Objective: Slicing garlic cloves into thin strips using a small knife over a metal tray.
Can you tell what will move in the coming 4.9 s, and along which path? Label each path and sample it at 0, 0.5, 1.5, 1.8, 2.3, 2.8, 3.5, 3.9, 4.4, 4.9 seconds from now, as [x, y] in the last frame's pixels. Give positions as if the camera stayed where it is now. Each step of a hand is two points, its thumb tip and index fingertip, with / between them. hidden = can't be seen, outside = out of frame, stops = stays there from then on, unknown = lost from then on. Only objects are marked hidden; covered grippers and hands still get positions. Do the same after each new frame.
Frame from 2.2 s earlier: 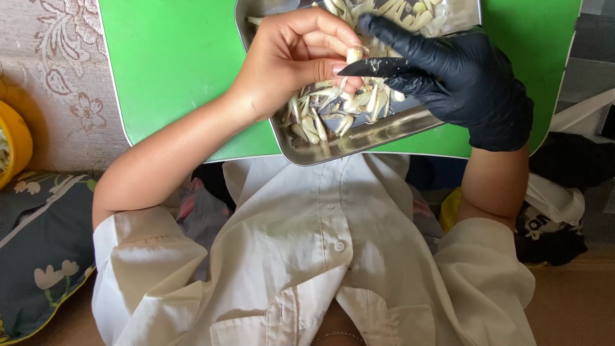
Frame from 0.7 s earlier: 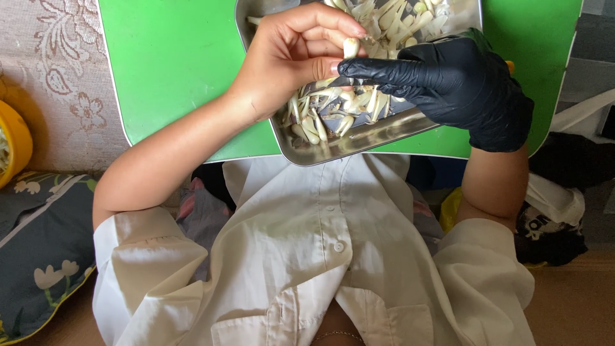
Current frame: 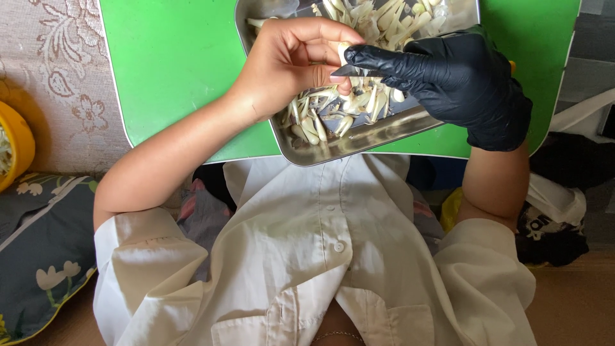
small knife with yellow handle: [370, 72] [387, 49] [387, 37] [387, 39] [389, 47] [388, 49] [394, 58] [392, 61] [382, 69] [379, 74]
garlic clove with thin stem: [344, 52] [348, 66] [347, 60] [345, 59] [345, 62] [344, 72] [346, 58] [347, 52] [347, 59] [340, 65]
left hand: [345, 78]/[360, 44] [347, 83]/[361, 55] [349, 76]/[364, 47] [347, 75]/[362, 50] [346, 85]/[359, 58] [345, 87]/[356, 66] [347, 74]/[357, 42] [346, 70]/[358, 42] [348, 78]/[348, 55] [347, 77]/[340, 57]
right hand: [404, 71]/[363, 54] [397, 71]/[387, 31] [404, 54]/[386, 16] [414, 62]/[390, 17] [397, 65]/[386, 35] [392, 64]/[382, 33] [389, 68]/[386, 50] [386, 82]/[381, 2] [393, 76]/[371, 40] [385, 83]/[364, 46]

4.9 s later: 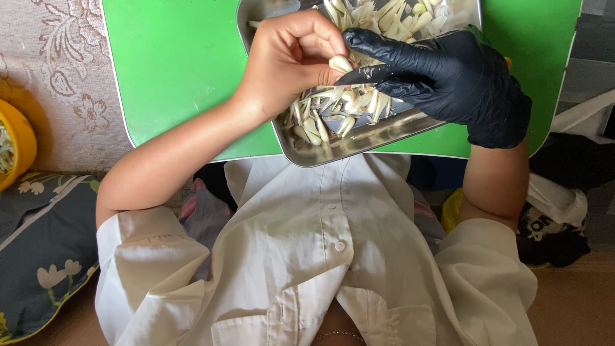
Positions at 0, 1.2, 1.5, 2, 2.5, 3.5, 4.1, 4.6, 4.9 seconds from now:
garlic clove with thin stem: [340, 64] [341, 61] [340, 59] [344, 61] [344, 69] [347, 62] [351, 67] stops
left hand: [348, 76]/[340, 57] [344, 71]/[339, 59] [343, 69]/[336, 56] [345, 74]/[339, 57] [345, 80]/[341, 69] [348, 76]/[347, 57] [347, 83]/[357, 64] [347, 83]/[363, 53] [350, 85]/[364, 64]
right hand: [386, 83]/[364, 46] [396, 89]/[372, 51] [389, 88]/[370, 50] [387, 86]/[364, 53] [377, 89]/[358, 57] [385, 89]/[366, 53] [383, 80]/[372, 39] [382, 80]/[368, 50] [386, 80]/[367, 52]

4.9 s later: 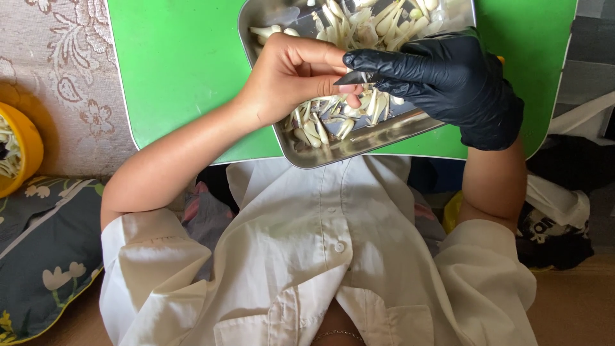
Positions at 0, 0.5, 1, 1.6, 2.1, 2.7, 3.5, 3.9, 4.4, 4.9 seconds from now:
small knife with yellow handle: [368, 78] [371, 79] [374, 77] [369, 82] [366, 86] [362, 90] [388, 66] [376, 75] [374, 73] [374, 69]
garlic clove with thin stem: [350, 71] [348, 73] [350, 69] [347, 74] [347, 78] [347, 69] [348, 58] [347, 56] [351, 60] [352, 58]
left hand: [349, 89]/[362, 68] [348, 81]/[360, 68] [346, 78]/[352, 63] [347, 78]/[342, 74] [346, 80]/[341, 75] [345, 84]/[341, 80] [344, 72]/[357, 49] [343, 67]/[361, 49] [344, 67]/[359, 66] [343, 65]/[357, 63]
right hand: [385, 83]/[365, 57] [383, 83]/[361, 58] [380, 83]/[362, 56] [380, 87]/[358, 60] [378, 89]/[355, 65] [378, 86]/[347, 72] [388, 79]/[375, 27] [375, 85]/[361, 40] stops

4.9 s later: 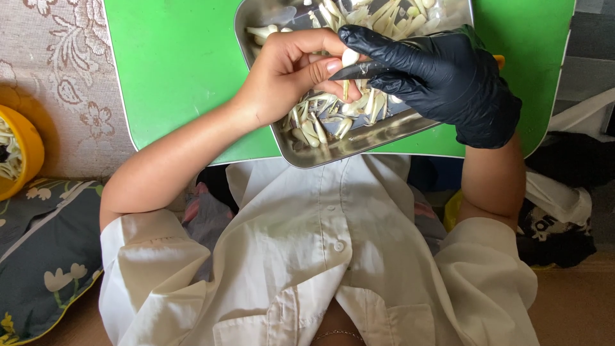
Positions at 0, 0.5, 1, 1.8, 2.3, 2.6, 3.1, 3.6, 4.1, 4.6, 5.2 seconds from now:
small knife with yellow handle: [372, 69] [368, 65] [367, 64] [370, 72] [367, 69] [373, 62] [372, 78] [368, 78] [369, 69] [390, 75] [384, 75]
garlic clove with thin stem: [350, 58] [348, 56] [347, 57] [348, 62] [347, 62] [347, 72] [348, 69] [348, 71] [347, 78] [337, 61] [342, 65]
left hand: [341, 65]/[355, 64] [344, 75]/[352, 67] [345, 77]/[352, 71] [343, 77]/[353, 70] [345, 80]/[348, 73] [345, 81]/[356, 71] [344, 81]/[350, 73] [345, 85]/[352, 75] [344, 83]/[350, 76] [340, 76]/[354, 53] [340, 76]/[357, 59]
right hand: [384, 77]/[360, 37] [380, 65]/[357, 35] [382, 72]/[359, 41] [382, 77]/[359, 42] [379, 76]/[360, 47] [383, 73]/[366, 40] [377, 84]/[357, 47] [378, 78]/[355, 53] [386, 80]/[363, 46] [396, 80]/[374, 29] [383, 80]/[371, 52]

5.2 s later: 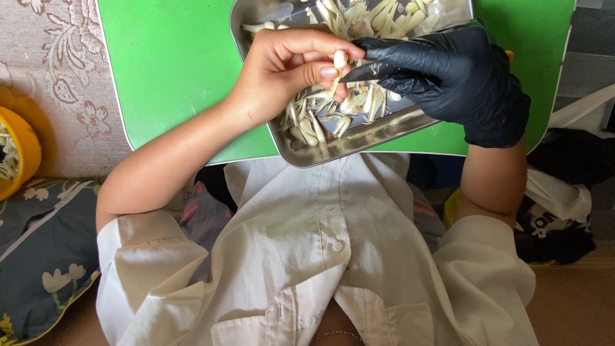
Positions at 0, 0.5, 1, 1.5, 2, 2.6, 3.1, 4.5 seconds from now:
small knife with yellow handle: [382, 71] [375, 70] [387, 68] [382, 61] [381, 51] [372, 75] [370, 75] [380, 62]
garlic clove with thin stem: [339, 62] [340, 60] [337, 53] [339, 60] [339, 60] [346, 69] [346, 73] [350, 83]
left hand: [338, 72]/[355, 55] [339, 72]/[356, 49] [335, 67]/[353, 34] [336, 73]/[356, 49] [337, 74]/[354, 48] [341, 79]/[355, 64] [342, 83]/[354, 75] [341, 92]/[361, 64]
right hand: [381, 77]/[369, 48] [387, 69]/[373, 50] [382, 79]/[377, 32] [390, 62]/[373, 30] [391, 52]/[377, 24] [380, 84]/[360, 49] [374, 83]/[360, 56] [378, 73]/[367, 42]

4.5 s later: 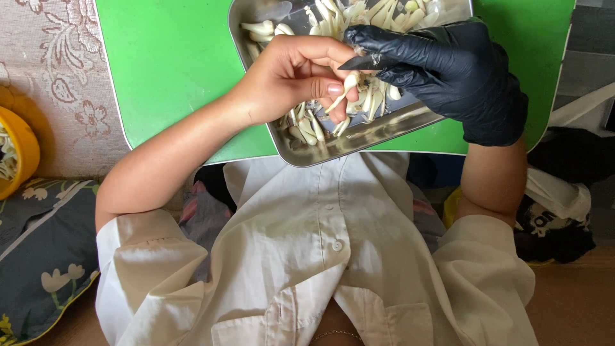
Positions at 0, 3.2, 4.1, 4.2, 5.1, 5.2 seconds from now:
small knife with yellow handle: [380, 62] [373, 57] [383, 37] [383, 37] [389, 68] [387, 74]
right hand: [377, 72]/[367, 41] [380, 69]/[361, 36] [381, 52]/[377, 5] [382, 50]/[378, 5] [378, 82]/[370, 41] [379, 89]/[369, 53]

